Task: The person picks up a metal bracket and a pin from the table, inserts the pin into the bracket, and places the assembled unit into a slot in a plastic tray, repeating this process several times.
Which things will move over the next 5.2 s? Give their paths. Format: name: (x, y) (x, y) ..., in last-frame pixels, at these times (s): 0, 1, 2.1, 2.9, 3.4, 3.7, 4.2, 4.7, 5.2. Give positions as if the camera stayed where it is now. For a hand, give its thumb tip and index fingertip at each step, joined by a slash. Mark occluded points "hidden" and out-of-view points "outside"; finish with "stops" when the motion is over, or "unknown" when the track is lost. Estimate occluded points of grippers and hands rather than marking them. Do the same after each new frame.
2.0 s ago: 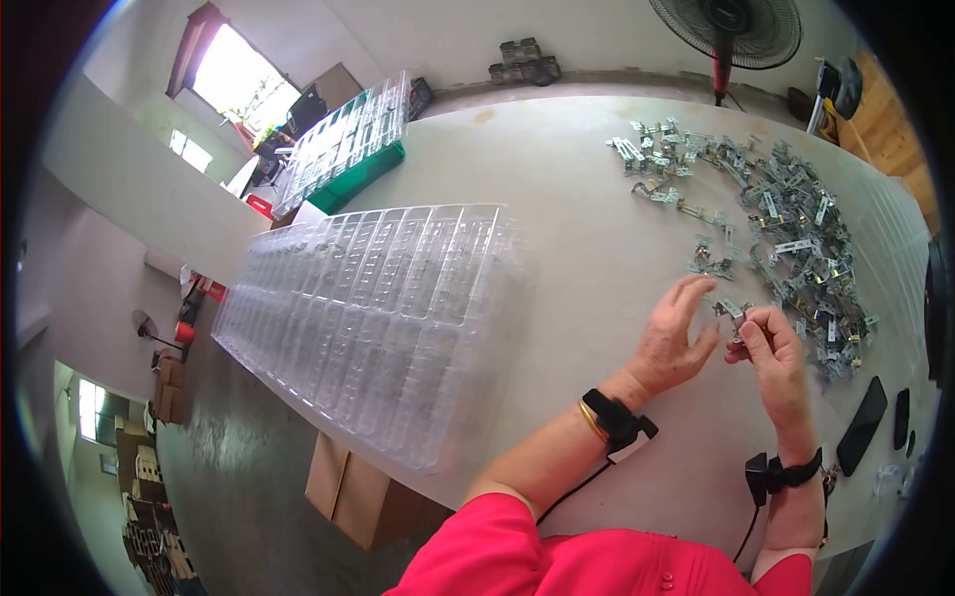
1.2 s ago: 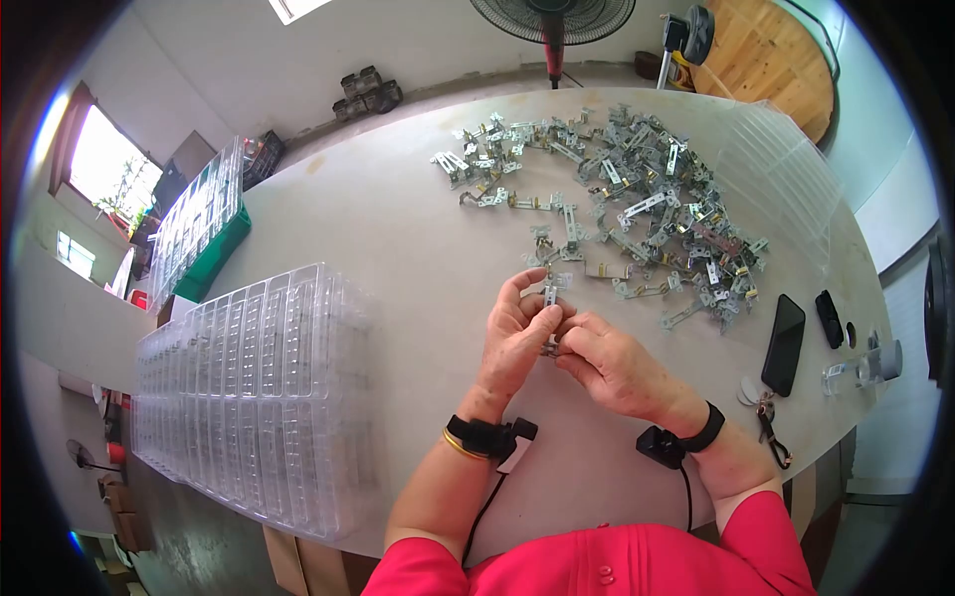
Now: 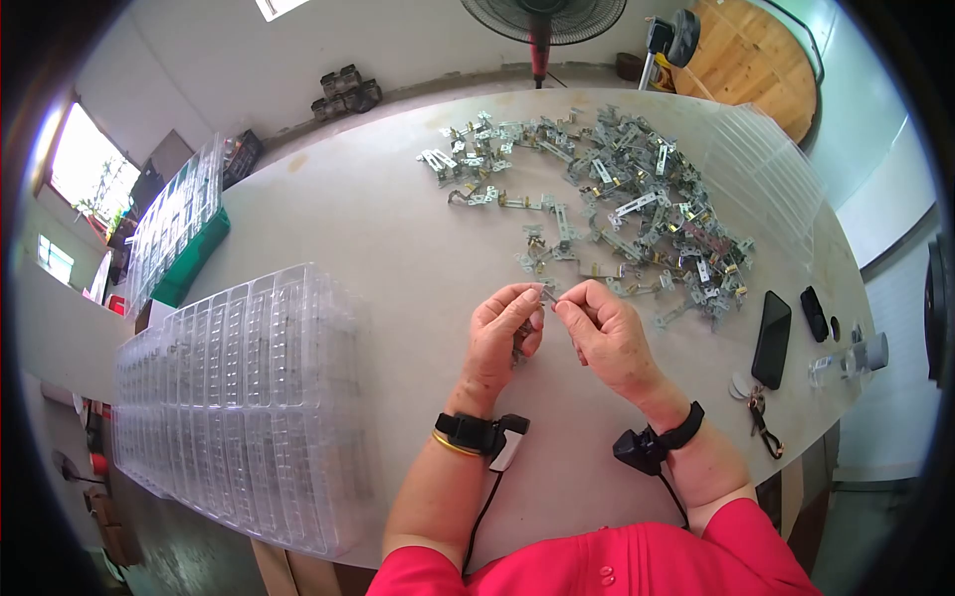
metal bracket: (533, 310) (548, 321) (533, 318) (568, 322) (580, 334) (557, 328) (568, 305) (573, 301) (561, 298)
thin metal pin: (552, 298) (560, 314) (566, 304) (571, 307) (576, 298) (588, 281) (581, 287) (595, 274) (575, 295)
left hand: (528, 290)/(540, 290) (568, 323)/(563, 324) (524, 293)/(548, 294) (559, 320)/(563, 304) (572, 327)/(575, 317) (556, 315)/(567, 304) (562, 315)/(562, 285) (567, 320)/(571, 312) (566, 315)/(559, 292)
right hand: (564, 307)/(564, 316) (571, 311)/(573, 317) (581, 315)/(584, 316) (589, 303)/(575, 308) (580, 308)/(582, 311) (592, 289)/(592, 295) (587, 298)/(586, 302) (599, 283)/(600, 285) (587, 307)/(590, 307)

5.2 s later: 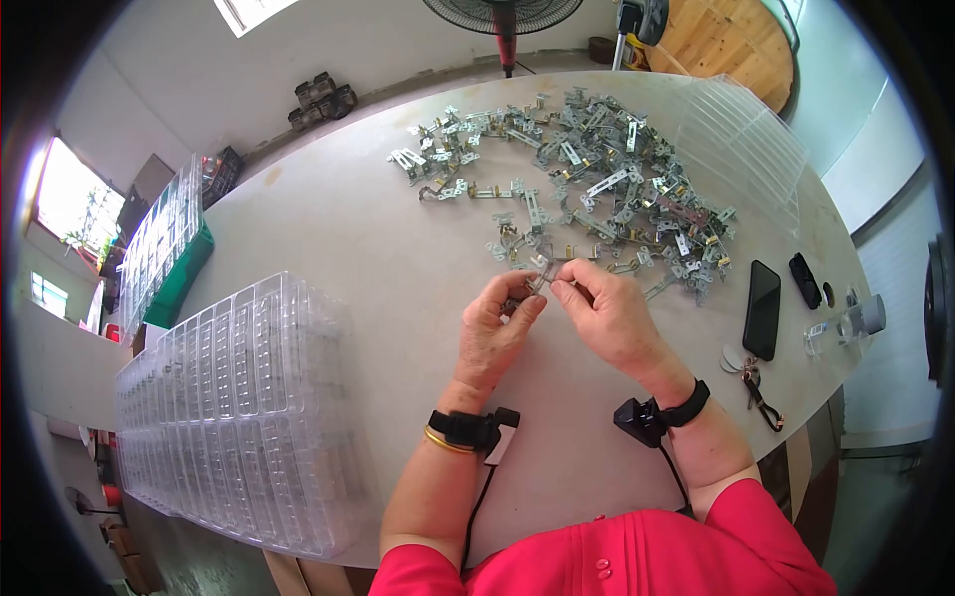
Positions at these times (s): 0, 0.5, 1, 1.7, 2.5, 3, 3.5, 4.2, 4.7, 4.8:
metal bracket: (534, 283) (523, 279) (467, 270) (457, 277) (518, 303) (190, 395) (176, 453) hidden hidden hidden
left hand: (541, 300)/(532, 277) (530, 293)/(522, 274) (473, 278)/(463, 282) (460, 280)/(451, 287) (504, 329)/(488, 332) (186, 408)/(186, 407) (176, 462)/(175, 463) (194, 465)/(190, 465) (238, 445)/(232, 439) (398, 467)/(389, 452)
right hand: (560, 290)/(563, 290) (558, 294)/(562, 296) (546, 300)/(546, 308) stops

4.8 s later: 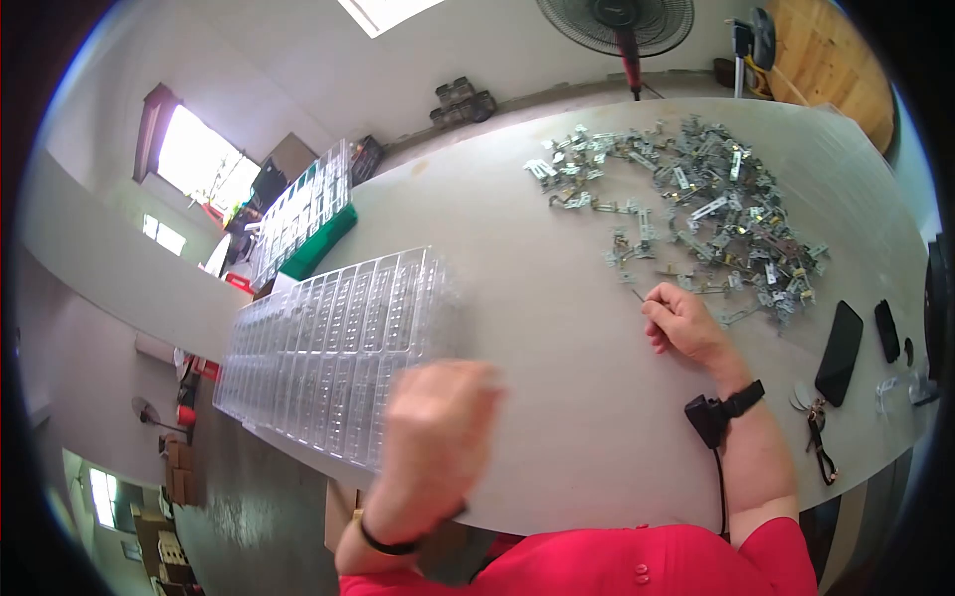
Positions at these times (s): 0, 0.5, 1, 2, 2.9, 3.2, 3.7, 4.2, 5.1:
thin metal pin: (639, 297) (636, 316) (634, 321) (632, 326) (636, 321) (643, 319) (656, 310) (641, 318) (632, 321)
metal bracket: (630, 253) (630, 253) (630, 256) (625, 280) (611, 302) (603, 299) (632, 321) (626, 332) (617, 323)
left hand: (486, 390)/(483, 376) (616, 267)/(608, 260) (629, 275)/(609, 250) (592, 276)/(599, 279) (589, 309)/(595, 309) (581, 307)/(588, 305) (603, 319)/(611, 319) (632, 340)/(628, 309) (607, 315)/(618, 318)
right hand: (647, 305)/(647, 313) (649, 321)/(649, 328) (645, 327)/(646, 333) (642, 332)/(643, 339) (644, 329)/(644, 331) (651, 327)/(651, 331) (668, 307)/(664, 311) (651, 321)/(646, 327) (640, 330)/(640, 335)

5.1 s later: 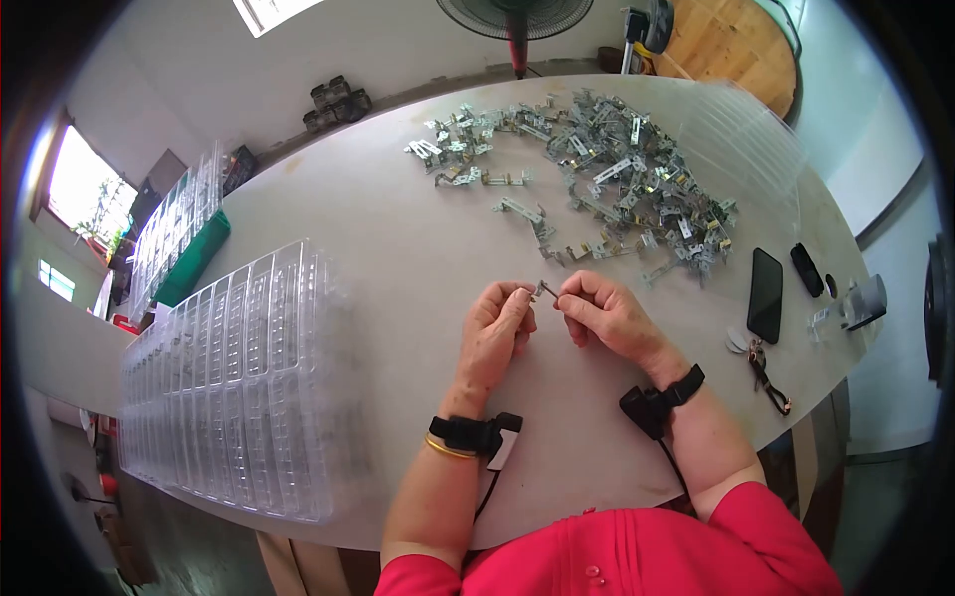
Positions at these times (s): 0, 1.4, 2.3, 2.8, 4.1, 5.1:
thin metal pin: (551, 292) (574, 259) (546, 295) (551, 300) (575, 261) (560, 276)
metal bracket: (533, 297) (536, 297) (538, 305) (562, 321) (543, 291) (533, 283)
left hand: (521, 289)/(533, 292) (527, 297)/(535, 299) (534, 299)/(531, 296) (556, 319)/(552, 310) (515, 307)/(512, 277) (523, 296)/(529, 286)
right hand: (562, 300)/(562, 306) (577, 275)/(575, 281) (561, 296)/(552, 297) (564, 301)/(558, 313) (584, 272)/(577, 282) (568, 285)/(570, 290)

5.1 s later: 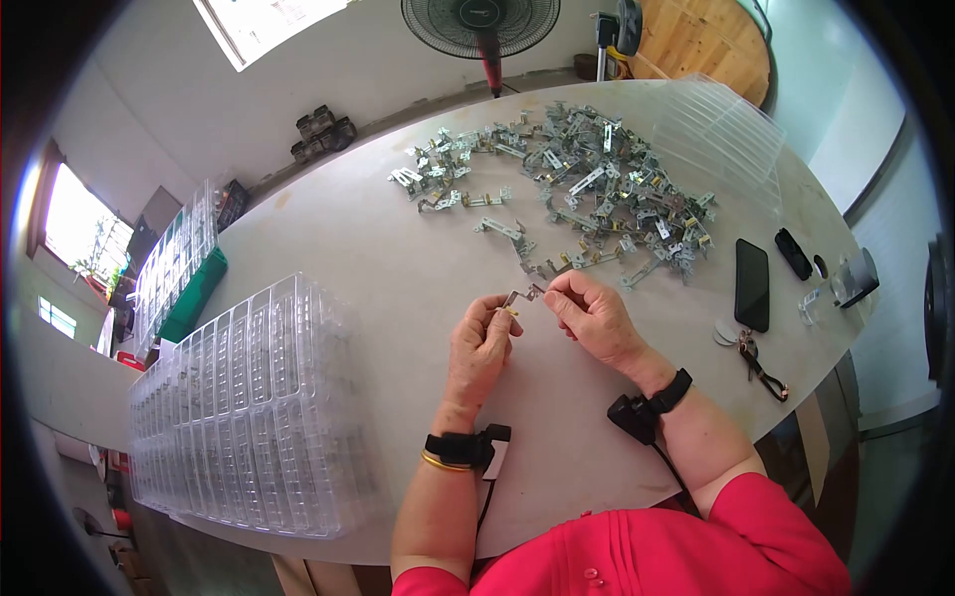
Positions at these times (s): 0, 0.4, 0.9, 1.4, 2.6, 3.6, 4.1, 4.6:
metal bracket: (515, 298) (513, 296) (513, 295) (525, 305) (513, 295) (527, 305) (532, 312) (527, 318)
left hand: (506, 311)/(512, 302) (501, 311)/(502, 295) (504, 311)/(506, 295) (517, 320)/(520, 303) (501, 309)/(505, 296) (521, 318)/(515, 295) stops

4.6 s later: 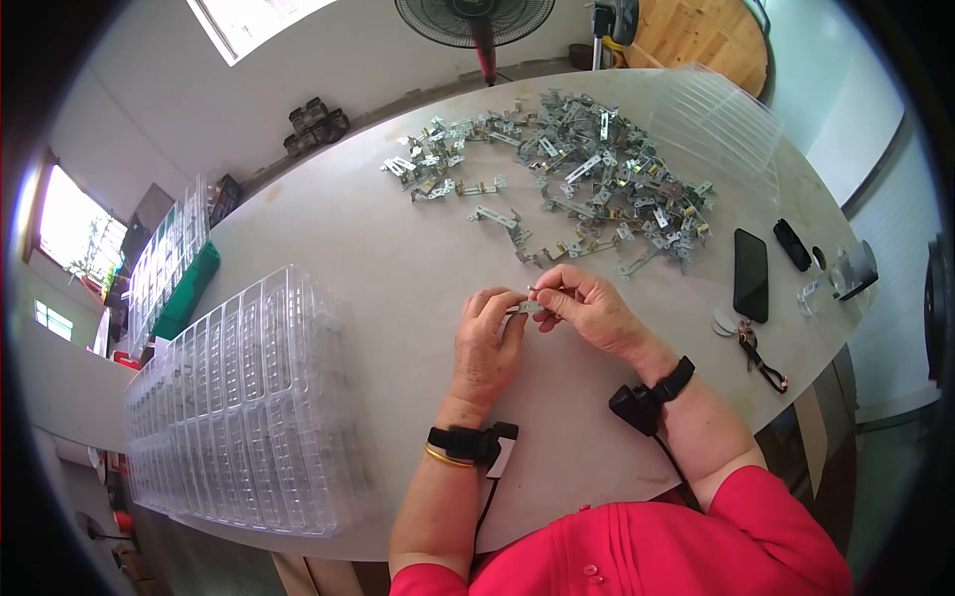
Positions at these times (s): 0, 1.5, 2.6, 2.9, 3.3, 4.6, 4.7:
thin metal pin: (533, 291) (525, 294) (526, 296) (526, 297) (525, 298) (537, 316) (537, 313)
metal bracket: (524, 308) (515, 286) (527, 303) (528, 310) (528, 311) (533, 309) (534, 304)
left hand: (520, 315)/(519, 294) (515, 311)/(502, 279) (527, 321)/(514, 279) (528, 319)/(514, 279) (528, 321)/(512, 280) (530, 323)/(528, 286) (529, 320)/(529, 283)
right hand: (542, 293)/(534, 294) (537, 298)/(536, 300) (539, 295)/(533, 268) (541, 295)/(534, 253) (537, 297)/(528, 252) (547, 299)/(531, 291) (548, 298)/(532, 295)

